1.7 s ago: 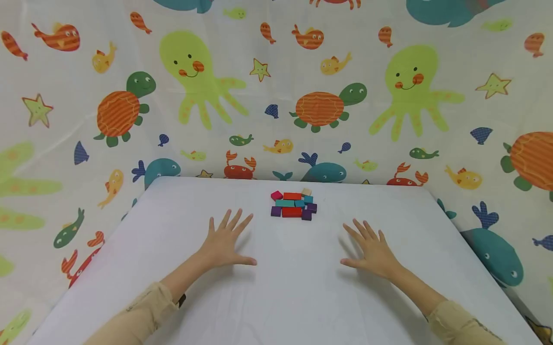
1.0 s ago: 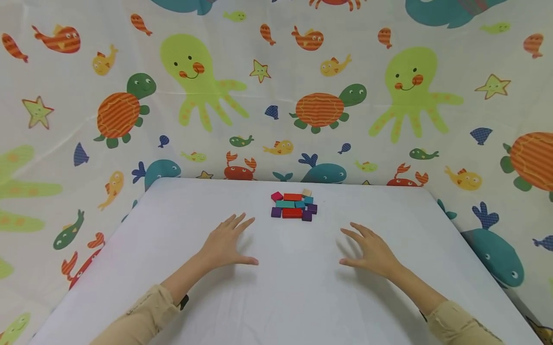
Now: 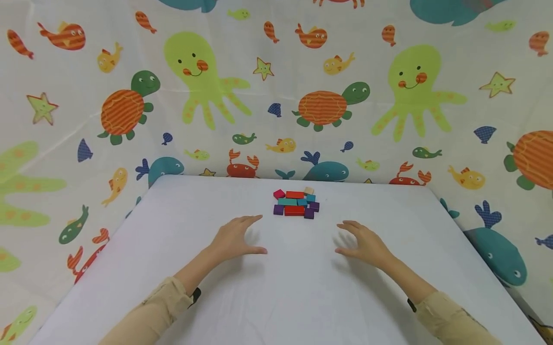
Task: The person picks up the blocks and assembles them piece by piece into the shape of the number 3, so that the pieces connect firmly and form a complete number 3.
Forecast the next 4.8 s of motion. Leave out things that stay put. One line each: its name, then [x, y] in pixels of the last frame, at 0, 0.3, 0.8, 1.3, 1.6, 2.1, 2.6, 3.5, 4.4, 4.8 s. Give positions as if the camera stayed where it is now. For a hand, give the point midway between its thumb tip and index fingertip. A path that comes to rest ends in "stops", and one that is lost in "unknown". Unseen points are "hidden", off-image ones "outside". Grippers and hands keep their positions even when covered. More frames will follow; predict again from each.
left hand: [259, 234] [258, 228] [259, 215] [264, 203] [269, 202] [275, 198] [278, 197] [283, 202] stops
right hand: [332, 239] [332, 231] [325, 224] [318, 217] [313, 213] [311, 211] [312, 211] [307, 209] [302, 200] [300, 201]

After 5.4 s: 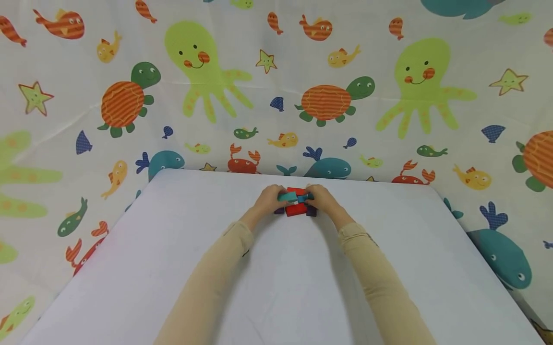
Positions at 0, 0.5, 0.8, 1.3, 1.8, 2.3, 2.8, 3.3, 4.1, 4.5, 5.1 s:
long teal block: [288, 196] [291, 202] [291, 204] [290, 205] [288, 208] [285, 216] [281, 226] [274, 239] [285, 241] [287, 242] [292, 246]
blue cube: [302, 198] [304, 197] [304, 198] [304, 198] [305, 199] [307, 204] [313, 217] [306, 234] [309, 242] [304, 243] [307, 246]
left hand: [284, 198] [288, 203] [288, 205] [287, 205] [285, 210] [281, 217] [278, 227] [271, 241] [282, 243] [284, 244] [288, 248]
right hand: [301, 198] [300, 200] [300, 200] [302, 199] [303, 200] [304, 206] [310, 219] [303, 238] [305, 246] stops

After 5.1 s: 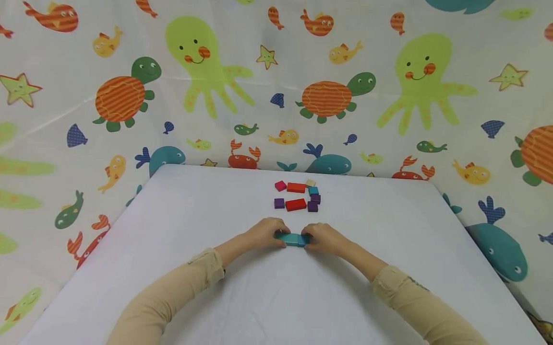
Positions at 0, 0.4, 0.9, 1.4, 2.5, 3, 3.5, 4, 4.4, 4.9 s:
right hand: [299, 243] [299, 243] [298, 243] [296, 243] [306, 212] [308, 192] [316, 189] stops

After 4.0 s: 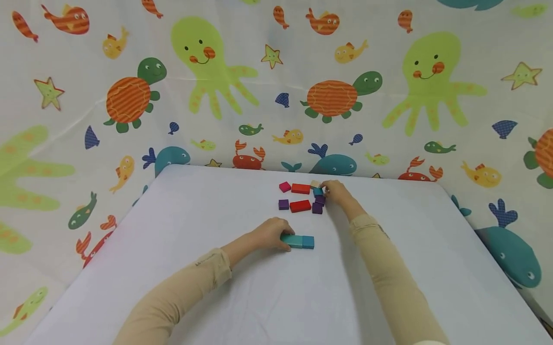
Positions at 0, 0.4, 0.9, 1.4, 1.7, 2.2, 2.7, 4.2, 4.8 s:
blue cube: [318, 192] [318, 191] [321, 186] [317, 208] [317, 224] [318, 229] stops
right hand: [319, 192] [318, 192] [319, 189] [316, 212] [317, 226] [318, 232] [316, 234] [312, 235] [314, 230]

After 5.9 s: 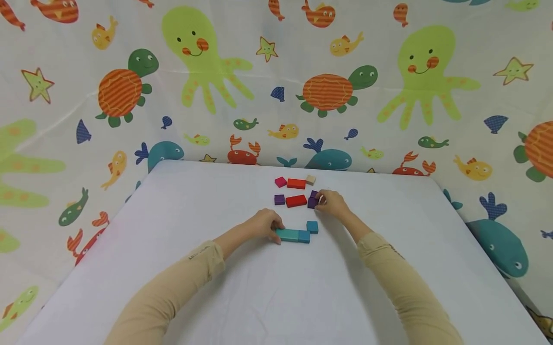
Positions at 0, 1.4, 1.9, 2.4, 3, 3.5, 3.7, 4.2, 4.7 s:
purple cube: [312, 203] [318, 209] [317, 220] [313, 235] [312, 245] stops
right hand: [312, 204] [316, 209] [314, 222] [310, 238] [310, 247] stops

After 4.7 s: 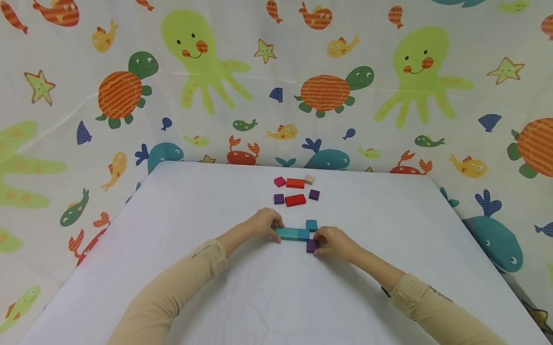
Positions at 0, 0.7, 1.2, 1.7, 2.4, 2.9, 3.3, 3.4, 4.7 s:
right hand: [309, 249] [309, 248] [309, 249] [309, 249] [311, 236] [311, 217] [312, 205] [312, 202] [314, 195]

